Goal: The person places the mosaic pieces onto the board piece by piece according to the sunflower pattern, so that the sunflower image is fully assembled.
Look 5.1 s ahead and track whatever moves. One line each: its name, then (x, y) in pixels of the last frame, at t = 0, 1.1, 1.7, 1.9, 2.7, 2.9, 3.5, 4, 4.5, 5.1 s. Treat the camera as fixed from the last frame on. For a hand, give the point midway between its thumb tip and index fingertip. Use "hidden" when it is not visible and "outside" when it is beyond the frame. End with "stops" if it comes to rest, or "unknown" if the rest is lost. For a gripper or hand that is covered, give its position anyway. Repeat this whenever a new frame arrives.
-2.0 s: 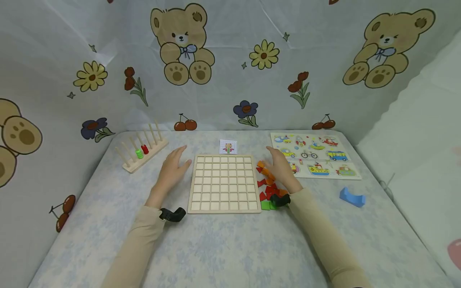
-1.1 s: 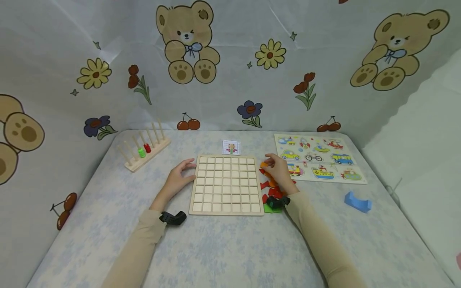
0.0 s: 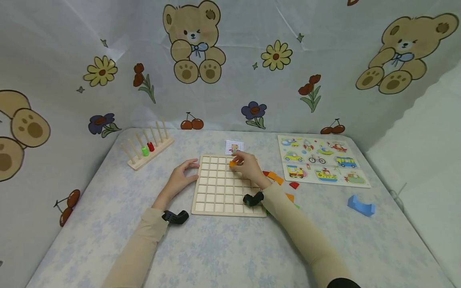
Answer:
red triangle tile: (266, 173) hidden (265, 173) (266, 171) (242, 165) (239, 166) stops
right hand: (234, 161) (259, 162) (267, 171) (267, 170) (238, 164) (237, 164) (241, 163) (287, 173) (297, 181) (285, 186)

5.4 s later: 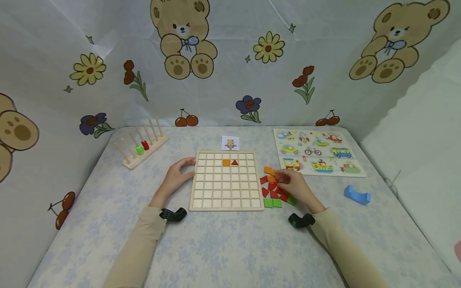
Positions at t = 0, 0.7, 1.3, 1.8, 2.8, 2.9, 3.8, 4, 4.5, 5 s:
red triangle tile: (279, 182) (239, 161) (218, 161) stops
orange square tile: (268, 170) (268, 170) (268, 170) (268, 170) (268, 171) (267, 170) (218, 170) stops
right hand: (279, 179) (241, 160) (219, 160) (224, 158) (267, 169) (267, 168) (216, 168) (216, 169) (216, 170) (245, 167)

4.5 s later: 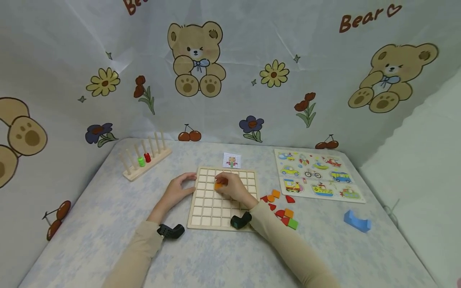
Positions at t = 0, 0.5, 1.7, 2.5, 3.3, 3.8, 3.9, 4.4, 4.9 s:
orange round tile: (271, 198) hidden (271, 201) (255, 190) (227, 184) stops
orange square tile: (276, 194) (276, 194) (276, 194) (276, 194) (276, 194) (276, 194) (276, 194) (276, 189) (271, 185)
right hand: (217, 185) (247, 184) (272, 202) (256, 187) (226, 182) (230, 181) (236, 180) (279, 184) (272, 184)

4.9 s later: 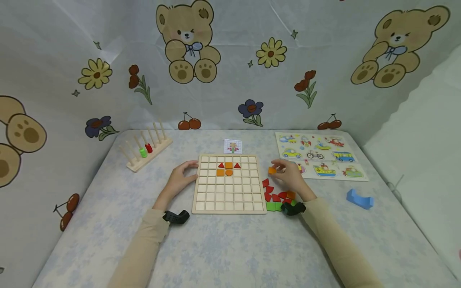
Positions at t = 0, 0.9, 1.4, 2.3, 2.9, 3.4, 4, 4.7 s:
orange square tile: (272, 170) (237, 173) stops
red triangle tile: (269, 190) (269, 190) (269, 190) (269, 190) (272, 186) (273, 186) (274, 183) (239, 179)
right hand: (274, 169) (240, 171) (269, 174) (271, 182) (276, 185) (275, 184) (274, 182) (239, 179)

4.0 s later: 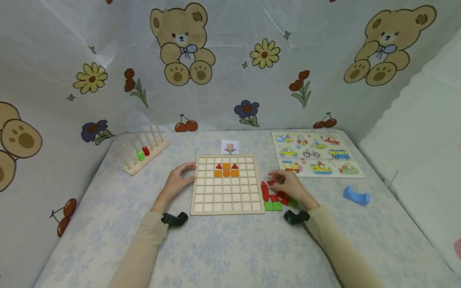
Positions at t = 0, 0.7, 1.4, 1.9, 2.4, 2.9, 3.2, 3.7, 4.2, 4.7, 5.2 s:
red triangle tile: (271, 182) (237, 180) stops
red triangle tile: (264, 185) (264, 185) (264, 185) (264, 185) (264, 185) (264, 185) (264, 184) (264, 182) (267, 181) (266, 182) (264, 175)
right hand: (271, 181) (236, 179) (235, 179) (248, 174) (266, 184) (265, 185) (265, 182) (265, 181) (269, 179) (268, 181) (264, 174)

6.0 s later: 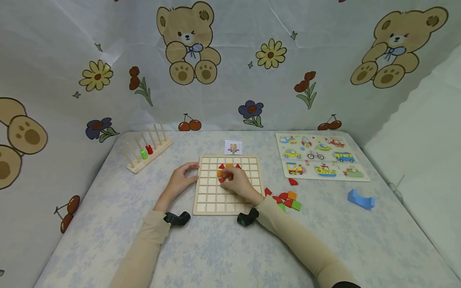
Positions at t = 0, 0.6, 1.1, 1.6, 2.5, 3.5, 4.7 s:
orange square tile: (292, 195) (292, 195) (292, 195) (297, 194) (264, 183) (229, 181) (229, 181)
right hand: (223, 179) (240, 176) (290, 192) (297, 192) (265, 182) (231, 179) (297, 202)

